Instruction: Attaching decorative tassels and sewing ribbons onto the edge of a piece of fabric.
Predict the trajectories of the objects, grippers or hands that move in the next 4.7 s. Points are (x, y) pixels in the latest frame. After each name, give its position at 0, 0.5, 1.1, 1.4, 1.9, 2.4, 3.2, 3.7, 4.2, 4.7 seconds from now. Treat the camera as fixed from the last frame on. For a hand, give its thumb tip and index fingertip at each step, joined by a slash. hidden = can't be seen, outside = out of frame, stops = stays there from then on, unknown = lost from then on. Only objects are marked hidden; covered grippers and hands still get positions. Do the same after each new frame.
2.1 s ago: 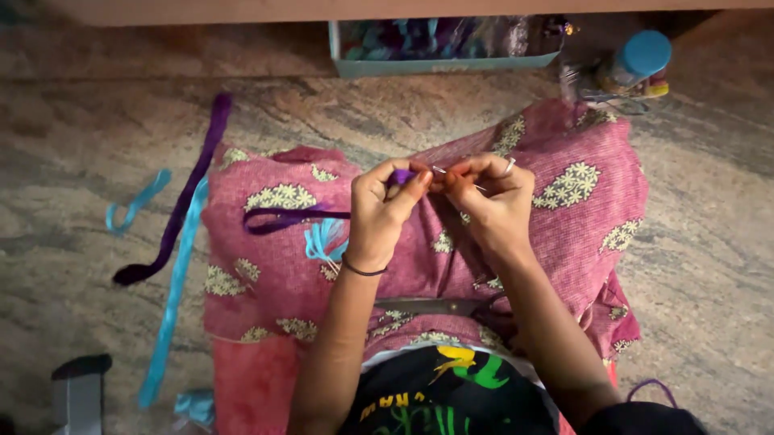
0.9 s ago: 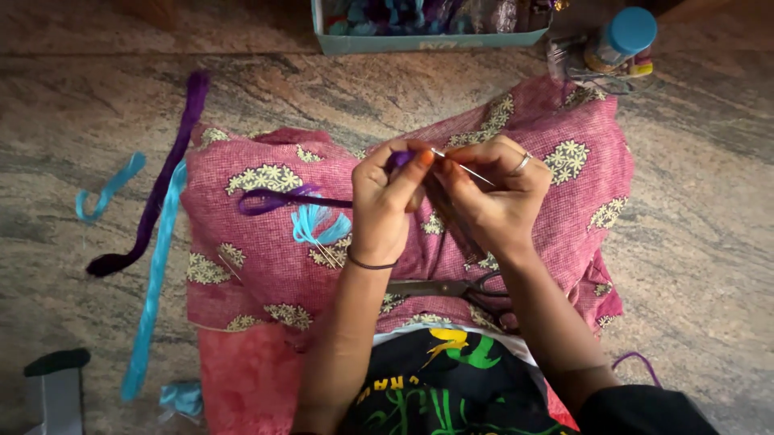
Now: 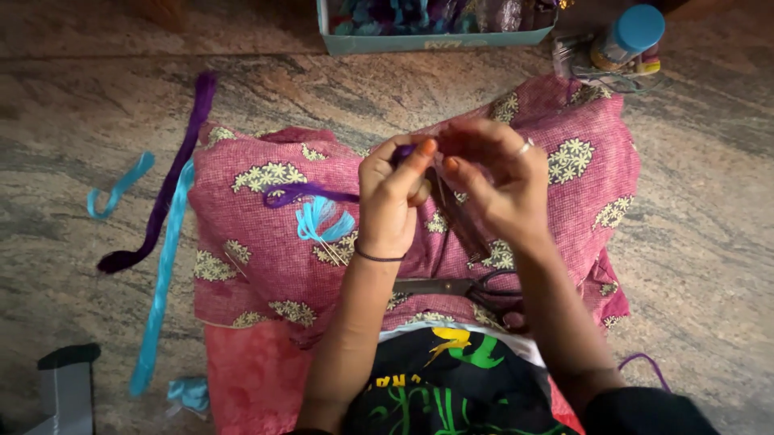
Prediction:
sewing needle: (440, 188) (447, 195) (455, 203) (452, 202) hidden hidden hidden hidden (455, 205) (448, 208)
left hand: (424, 146)/(428, 145) (426, 132)/(437, 141) (452, 179)/(453, 147) (448, 174)/(444, 152) (444, 166)/(444, 153) (434, 157)/(439, 149) (428, 160)/(432, 168) (408, 140)/(425, 162) (435, 163)/(447, 156) (435, 174)/(436, 174)
right hand: (448, 160)/(451, 130) (463, 135)/(471, 136) (462, 154)/(457, 157) (457, 154)/(453, 158) (463, 154)/(462, 147) (448, 168)/(445, 139) (442, 163)/(440, 156) (450, 160)/(448, 158) (456, 166)/(450, 164) (450, 179)/(449, 164)

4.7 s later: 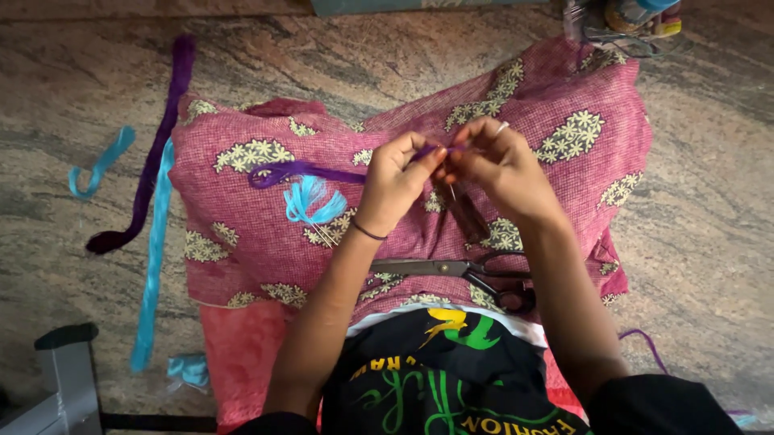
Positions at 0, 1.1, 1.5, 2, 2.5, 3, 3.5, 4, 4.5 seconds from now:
purple thread bundle: (346, 176) (347, 175) (340, 174) (312, 156) (284, 172) (273, 175) (274, 177) (270, 173) (266, 170)
sewing needle: (452, 190) (454, 189) (437, 150) (316, 175) (273, 198) (275, 194) (274, 206) (290, 177) (284, 188)
left hand: (439, 152)/(440, 152) (446, 152)/(437, 145) (424, 136)/(422, 142) (294, 162)/(284, 161) (246, 205)/(262, 199) (240, 209)/(230, 200) (260, 200)/(259, 195) (229, 216)/(220, 215) (263, 186)/(257, 188)
right hand: (455, 158)/(454, 142) (455, 143)/(452, 143) (457, 151)/(453, 147) (331, 181)/(323, 186) (290, 205)/(287, 197) (295, 204)/(293, 197) (289, 211)/(283, 203) (305, 189)/(302, 193) (296, 192)/(293, 183)

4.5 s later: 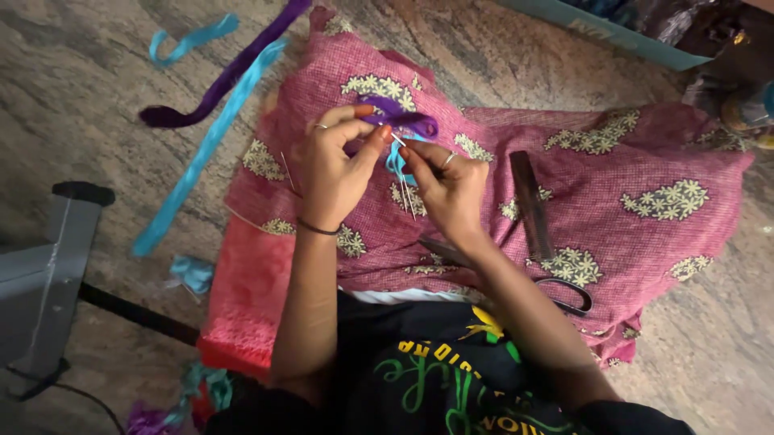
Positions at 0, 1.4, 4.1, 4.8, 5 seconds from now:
purple thread bundle: (393, 116) outside outside (689, 227) (673, 225)
dark brown comb: (530, 205) (530, 205) (668, 317) (700, 253) (709, 236)
left hand: (387, 130)/(376, 129) outside outside (607, 217)/(608, 217) (601, 208)/(598, 212)
right hand: (409, 149)/(408, 139) outside (676, 320)/(677, 315) (666, 273)/(670, 260) (703, 272)/(705, 268)

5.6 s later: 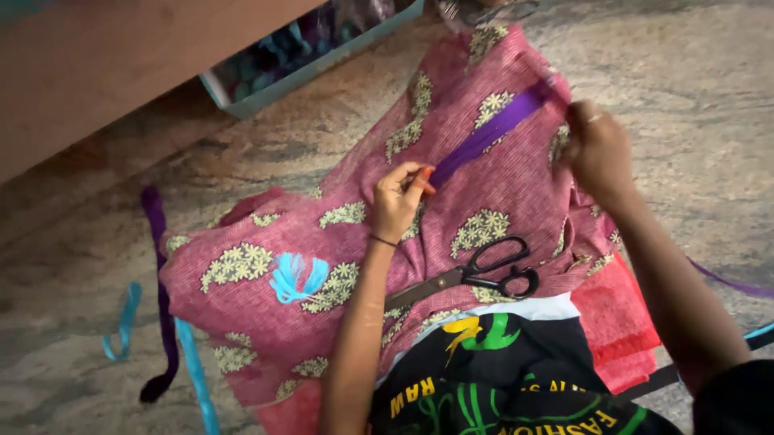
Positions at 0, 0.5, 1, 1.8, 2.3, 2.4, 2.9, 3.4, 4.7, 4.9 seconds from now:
purple thread bundle: (490, 130) (486, 133) (478, 134) (472, 135) (477, 135) (464, 130) (317, 132) (215, 77) (200, 91) (215, 69)
sewing needle: hidden hidden hidden (411, 163) (398, 137) (387, 118) (252, 54) hidden hidden hidden
dark brown comb: (547, 85) (533, 94) (519, 143) (552, 114) (492, 233) (402, 233) stops
left hand: (426, 170)/(431, 170) (424, 171)/(426, 171) (422, 174)/(424, 173) (410, 172)/(408, 174) (403, 160)/(401, 152) (387, 147)/(387, 140) (224, 68)/(215, 60) outside outside outside/(81, 34)
right hand: (574, 117)/(573, 113) (569, 122)/(567, 121) (547, 162)/(543, 148) (571, 148)/(572, 142) (540, 202)/(531, 198) (507, 182)/(505, 171) (271, 40)/(268, 38) outside (142, 2)/outside outside

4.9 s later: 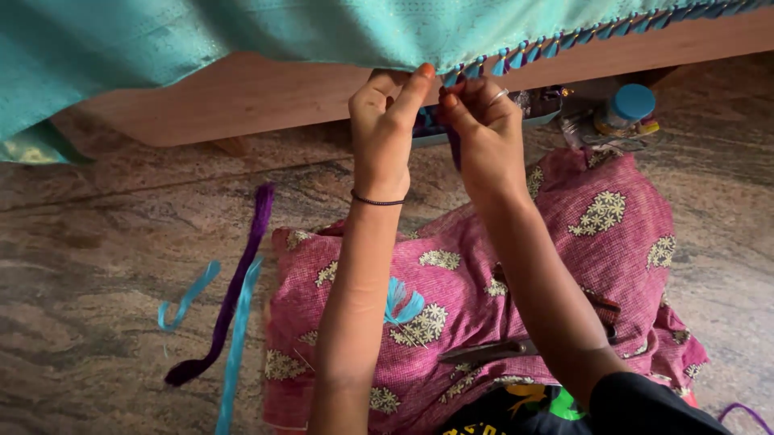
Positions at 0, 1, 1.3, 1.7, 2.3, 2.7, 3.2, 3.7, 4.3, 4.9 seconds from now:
purple thread bundle: (455, 145) (438, 151) (446, 154) (444, 149) (433, 163) (435, 159) (437, 154) (444, 146) (434, 136) hidden
sewing needle: hidden hidden hidden hidden (439, 80) (441, 79) (444, 77) (445, 79) (447, 43) hidden
teal fabric with tassels: (363, 30) (357, 36) (359, 38) (361, 38) (362, 35) (361, 36) (365, 37) (364, 40) (357, 12) (338, 12)
left hand: (424, 71)/(410, 103) (426, 65)/(429, 73) (426, 66)/(424, 72) (427, 68)/(426, 73) (428, 66)/(433, 75) (431, 67)/(435, 72) (430, 68)/(435, 69) (432, 69)/(439, 70) (430, 70)/(426, 75) (413, 53)/(421, 109)
right hand: (446, 96)/(447, 94) (442, 96)/(441, 93) (444, 94)/(444, 91) (440, 95)/(438, 92) (443, 96)/(441, 93) (447, 93)/(445, 92) (446, 94)/(446, 92) (448, 92)/(448, 90) (449, 77)/(479, 36) (451, 91)/(434, 99)

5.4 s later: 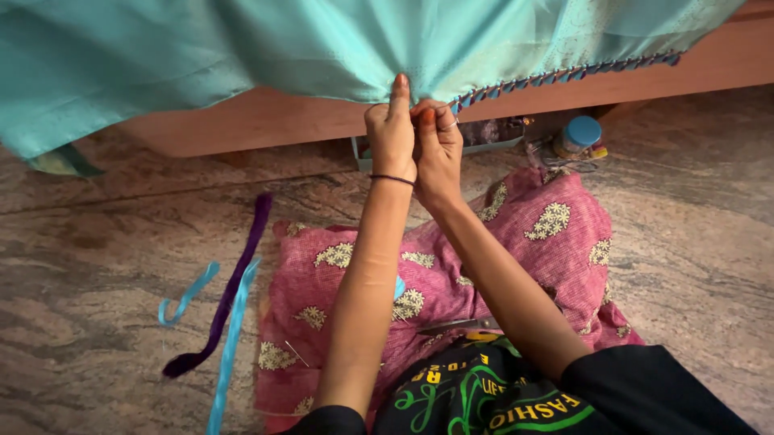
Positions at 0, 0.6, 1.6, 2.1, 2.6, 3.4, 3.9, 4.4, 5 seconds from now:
purple thread bundle: hidden hidden (452, 80) (464, 84) (458, 129) (441, 127) (417, 158) (390, 191) (384, 165)
teal fabric with tassels: (345, 48) (344, 49) (365, 51) (373, 56) (370, 63) (389, 77) (426, 78) hidden hidden
left hand: (400, 77)/(404, 119) (426, 117)/(434, 104) (431, 103)/(454, 94) (450, 99)/(469, 91) (454, 103)/(444, 91) (428, 106)/(413, 121) (441, 91)/(447, 108) (413, 110)/(407, 115) (387, 131)/(383, 146)
right hand: (429, 111)/(415, 114) (448, 105)/(442, 97) unknown

